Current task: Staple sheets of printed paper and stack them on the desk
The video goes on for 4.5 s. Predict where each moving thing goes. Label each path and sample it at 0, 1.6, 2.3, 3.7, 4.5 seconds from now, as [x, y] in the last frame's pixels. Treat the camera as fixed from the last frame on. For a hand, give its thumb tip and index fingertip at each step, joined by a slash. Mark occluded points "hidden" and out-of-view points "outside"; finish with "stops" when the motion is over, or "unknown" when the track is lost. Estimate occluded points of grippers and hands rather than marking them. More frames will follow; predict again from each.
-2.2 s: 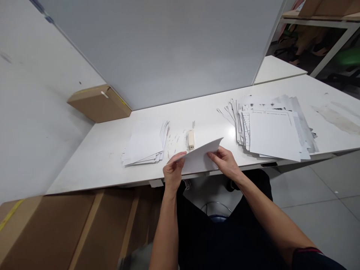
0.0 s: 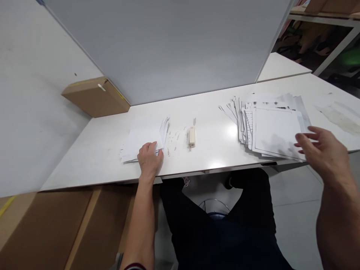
set of white paper sheets: [143, 137] [205, 168] [199, 159] [196, 149] [213, 176]
left hand: [160, 150]/[156, 142] [171, 162]/[171, 161] unknown
right hand: [298, 136]/[290, 133] [217, 172]/[225, 181] [216, 167]/[214, 170] [219, 140]/[213, 146] [223, 167]/[220, 172]

